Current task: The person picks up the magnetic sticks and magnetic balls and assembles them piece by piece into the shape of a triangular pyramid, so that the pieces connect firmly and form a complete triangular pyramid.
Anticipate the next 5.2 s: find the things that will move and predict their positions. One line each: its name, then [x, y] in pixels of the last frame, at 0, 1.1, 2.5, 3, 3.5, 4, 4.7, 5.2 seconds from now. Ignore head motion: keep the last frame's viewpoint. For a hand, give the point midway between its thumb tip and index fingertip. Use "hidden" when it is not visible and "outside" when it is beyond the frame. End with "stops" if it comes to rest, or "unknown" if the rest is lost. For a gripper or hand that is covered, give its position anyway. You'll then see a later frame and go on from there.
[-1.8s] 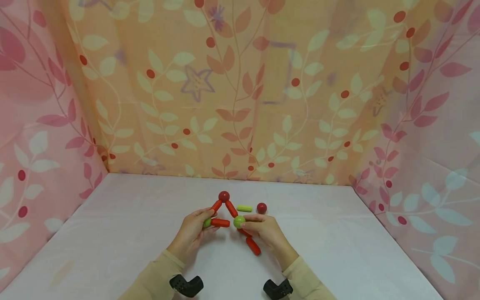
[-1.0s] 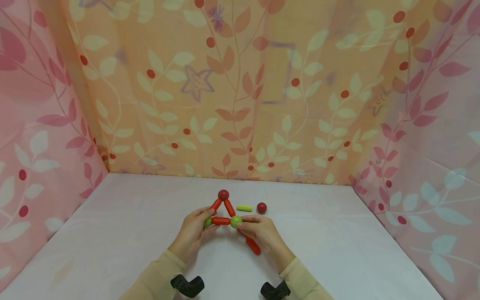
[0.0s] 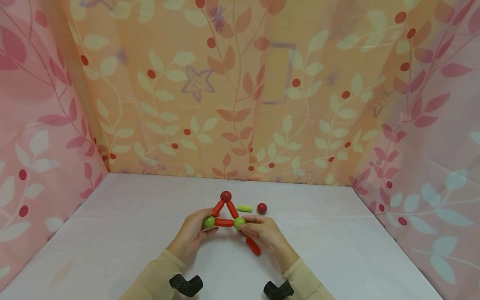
triangle of red magnetic sticks and balls: [225, 213] [228, 219] [227, 232] stops
left hand: [213, 212] [217, 217] [216, 231] [216, 232] [216, 233] [213, 229] [211, 217] [212, 215]
right hand: [239, 222] [242, 228] [241, 242] [241, 242] [241, 242] [248, 235] [248, 228] [244, 231]

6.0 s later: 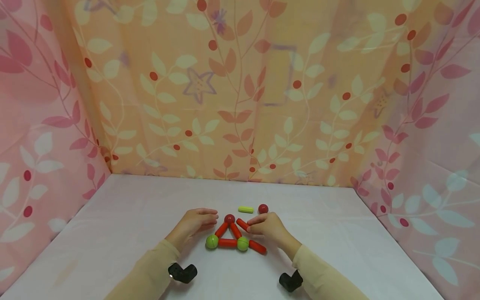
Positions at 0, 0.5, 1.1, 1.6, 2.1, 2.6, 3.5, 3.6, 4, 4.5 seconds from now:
red magnetic stick: [244, 225] [236, 226] [229, 222] [226, 220] [224, 220] [220, 222] [214, 227] stops
left hand: [215, 216] [220, 217] [223, 218] [222, 216] [220, 217] [218, 218] [214, 224] stops
right hand: [246, 228] [236, 224] [230, 223] [228, 223] [225, 225] [227, 226] [235, 228] [237, 228] [244, 228] [251, 229]

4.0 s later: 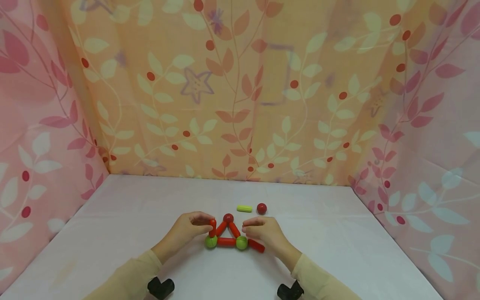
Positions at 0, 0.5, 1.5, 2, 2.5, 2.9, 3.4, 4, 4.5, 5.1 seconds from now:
red magnetic stick: [257, 246] [257, 246] [257, 246] [257, 246] [257, 246] [258, 247] [258, 242] [255, 234] [252, 231] [248, 229]
left hand: [213, 225] [212, 226] [208, 236] [208, 239] stops
right hand: [242, 227] [249, 228] [252, 237] [253, 241] [253, 245] [254, 247] [254, 242] [253, 234] [250, 230] [247, 229]

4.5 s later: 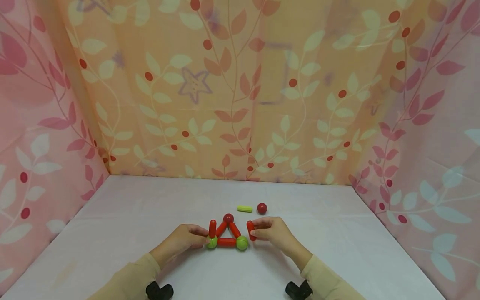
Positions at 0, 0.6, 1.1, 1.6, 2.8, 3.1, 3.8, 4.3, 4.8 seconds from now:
right hand: [250, 230] [246, 229] [244, 230] [243, 230] [246, 214] [245, 210] [243, 203] [243, 204] [245, 208]

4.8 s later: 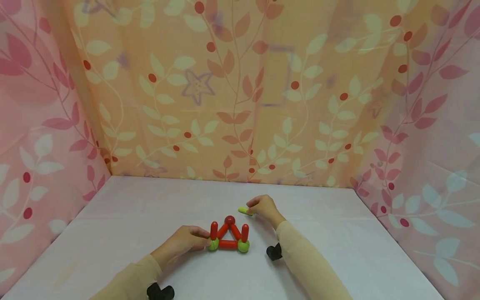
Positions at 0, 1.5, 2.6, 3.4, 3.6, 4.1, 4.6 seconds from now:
lime green magnetic stick: [246, 211] [248, 211] [242, 209] [234, 209] [233, 210] stops
right hand: [246, 210] [248, 212] [240, 211] [232, 210] [231, 211] [231, 212] [236, 210]

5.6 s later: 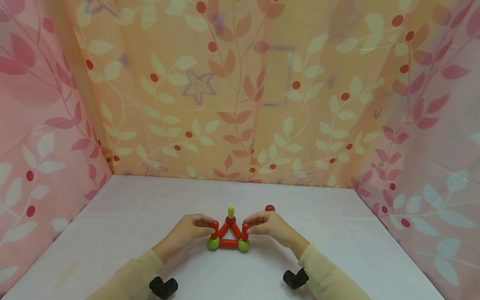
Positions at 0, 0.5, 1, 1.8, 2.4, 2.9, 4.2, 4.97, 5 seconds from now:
left hand: [214, 229] [215, 230] [216, 229] [217, 228] [221, 210] [228, 210] [217, 224] [219, 229] [219, 228]
right hand: [245, 228] [243, 228] [241, 228] [241, 223] [234, 209] [232, 210] [242, 224] [238, 228] [238, 228]

